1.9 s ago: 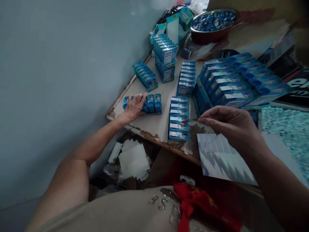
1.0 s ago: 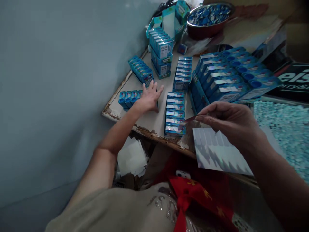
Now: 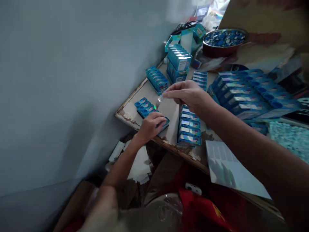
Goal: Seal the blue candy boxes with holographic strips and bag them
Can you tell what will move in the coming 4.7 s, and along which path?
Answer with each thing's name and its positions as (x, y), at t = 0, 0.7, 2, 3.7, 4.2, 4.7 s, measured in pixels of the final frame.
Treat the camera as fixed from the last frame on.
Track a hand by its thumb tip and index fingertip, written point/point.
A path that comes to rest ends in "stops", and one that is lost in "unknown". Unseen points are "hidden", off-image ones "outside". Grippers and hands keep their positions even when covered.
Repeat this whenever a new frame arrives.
sheet of holographic stickers: (239, 169) (239, 169) (239, 169) (239, 169) (239, 169) (247, 159)
holographic strip: (159, 101) (136, 105) (141, 100) stops
left hand: (163, 122)/(165, 121) (134, 109)/(132, 111) (135, 113)/(133, 114) (142, 112)/(140, 115) (139, 118)/(139, 110) (201, 152)/(217, 148)
right hand: (160, 96)/(166, 96) (134, 101)/(142, 99) (142, 99)/(146, 98) (143, 105)/(149, 101) (148, 101)/(149, 99) (244, 163)/(237, 160)

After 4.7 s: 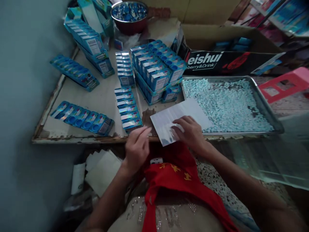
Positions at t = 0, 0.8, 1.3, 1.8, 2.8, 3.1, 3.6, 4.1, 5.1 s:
sheet of holographic stickers: (180, 121) (176, 125) (173, 123) (179, 128) stops
holographic strip: hidden hidden hidden (169, 107) (73, 129) (76, 128) (76, 117) stops
holographic strip: hidden hidden hidden (185, 117) (90, 125) (93, 124) (91, 120) (75, 134) (80, 125)
left hand: (144, 136)/(152, 127) (179, 103)/(180, 106) (171, 107)/(172, 108) (170, 110)/(162, 115) (65, 133)/(67, 140) (71, 133)/(72, 139) (68, 136)/(71, 139) (70, 138)/(74, 144) (81, 128)/(84, 136)
right hand: (174, 126)/(171, 126) (186, 107)/(180, 100) (193, 115)/(191, 119) (174, 102)/(178, 106) (76, 121)/(80, 119) (80, 121)/(84, 118) (73, 113)/(81, 110) (75, 125)/(77, 117) unknown

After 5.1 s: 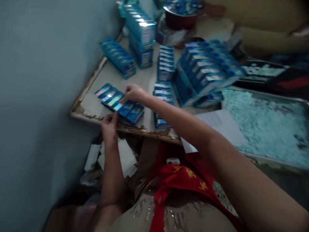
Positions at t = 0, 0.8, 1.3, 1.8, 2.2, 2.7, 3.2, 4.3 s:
sheet of holographic stickers: (212, 131) (204, 128) (204, 132) (205, 133) (205, 134) (207, 130) (211, 135) (211, 135)
holographic strip: hidden hidden hidden hidden hidden hidden (248, 118) (127, 114)
left hand: (118, 109)/(117, 117) (215, 110)/(212, 108) (221, 109)/(222, 111) (219, 113)/(219, 115) (221, 113)/(221, 115) (217, 111)/(217, 114) (258, 122)/(231, 121) (126, 116)/(125, 124)

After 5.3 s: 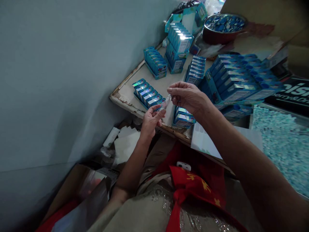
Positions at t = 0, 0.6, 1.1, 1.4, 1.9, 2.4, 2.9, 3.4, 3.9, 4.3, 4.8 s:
tray of blue candy boxes: (149, 95) (149, 95) (149, 95) (149, 95) (149, 95) (149, 95) (149, 95) (149, 95) (149, 95) (148, 98) (137, 76)
holographic strip: (141, 88) (141, 88) (141, 88) (141, 88) (141, 88) (141, 88) (141, 88) (141, 88) (141, 88) (140, 88) (136, 65)
holographic strip: (145, 93) (145, 93) (145, 93) (145, 93) (145, 93) (145, 93) (145, 93) (145, 93) (145, 93) (144, 92) (136, 69)
holographic strip: (150, 97) (150, 97) (150, 97) (150, 97) (150, 97) (150, 97) (150, 97) (150, 97) (150, 97) (148, 97) (136, 74)
holographic strip: (154, 102) (154, 102) (154, 102) (154, 102) (154, 102) (154, 102) (154, 102) (154, 102) (154, 102) (152, 101) (135, 78)
holographic strip: (166, 103) (158, 111) (155, 106) (154, 106) (152, 107) (155, 108) (156, 107) (156, 108) (157, 107) (156, 106) (135, 83)
left hand: (168, 109)/(161, 108) (157, 113)/(154, 120) (153, 108)/(149, 114) (151, 107)/(147, 113) (151, 109)/(148, 114) (154, 111)/(150, 115) (155, 108)/(152, 113) (154, 109)/(152, 114) (154, 108)/(150, 113) (157, 115)/(145, 105) (135, 92)/(120, 84)
right hand: (163, 89)/(171, 89) (160, 104)/(165, 102) (164, 100)/(167, 97) (161, 94)/(162, 99) (152, 102)/(157, 107) (154, 103)/(160, 107) (162, 102)/(162, 103) (162, 103)/(163, 105) (160, 104)/(163, 101) (162, 97)/(164, 90) (204, 117)/(203, 114)

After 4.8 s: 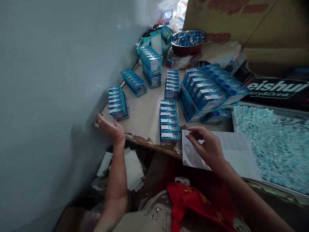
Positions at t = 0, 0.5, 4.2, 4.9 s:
tray of blue candy boxes: (169, 121) (169, 114) (166, 112) (140, 86)
tray of blue candy boxes: (134, 82) (134, 82) (147, 132) (148, 128)
left hand: (118, 118)/(101, 114) (176, 137)/(161, 115) (128, 110)/(136, 115) (157, 148)/(134, 132)
right hand: (187, 135)/(187, 131) (172, 127)/(176, 112) (165, 114)/(168, 98) (133, 82)/(134, 75)

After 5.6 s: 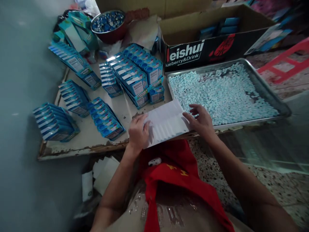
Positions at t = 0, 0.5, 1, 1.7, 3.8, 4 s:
sheet of holographic stickers: (167, 123) (163, 123) (161, 119) (171, 128) (183, 130) (180, 142)
left hand: (148, 123)/(150, 118) (141, 135)/(135, 129) (149, 133)/(143, 125) (149, 120)/(147, 118) unknown
right hand: (184, 113)/(189, 106) (184, 114)/(184, 109) (185, 120)/(184, 112) (198, 113)/(200, 116) (151, 126)/(137, 121) (155, 127)/(145, 118)

